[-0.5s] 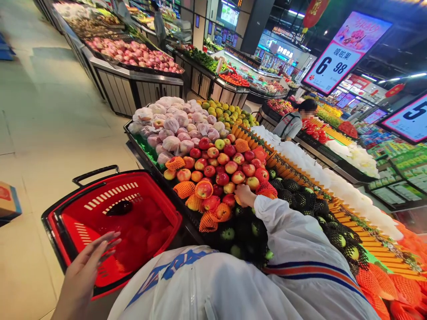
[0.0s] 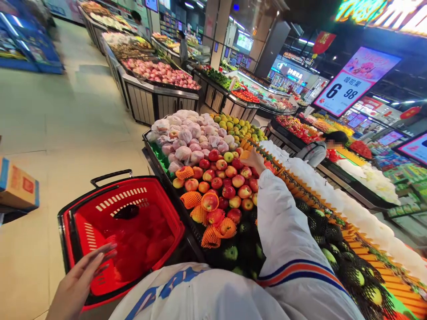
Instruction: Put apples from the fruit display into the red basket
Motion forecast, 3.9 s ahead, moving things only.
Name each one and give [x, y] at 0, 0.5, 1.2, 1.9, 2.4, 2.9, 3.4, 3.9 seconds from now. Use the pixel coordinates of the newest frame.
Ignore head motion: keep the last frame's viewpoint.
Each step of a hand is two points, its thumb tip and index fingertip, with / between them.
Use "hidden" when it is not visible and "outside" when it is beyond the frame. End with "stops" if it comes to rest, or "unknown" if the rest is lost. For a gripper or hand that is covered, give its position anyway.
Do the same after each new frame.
red apple half in orange foam net: [209, 202] [209, 202] [211, 201] [204, 192] [164, 211] [165, 215] [173, 211] [193, 186]
right hand: [241, 162]/[253, 150] [235, 155]/[244, 149] [229, 168]/[238, 163] [228, 185]/[234, 181] [234, 183]/[236, 173] [196, 182]/[199, 169] [198, 188]/[191, 171] [193, 198]/[192, 177]

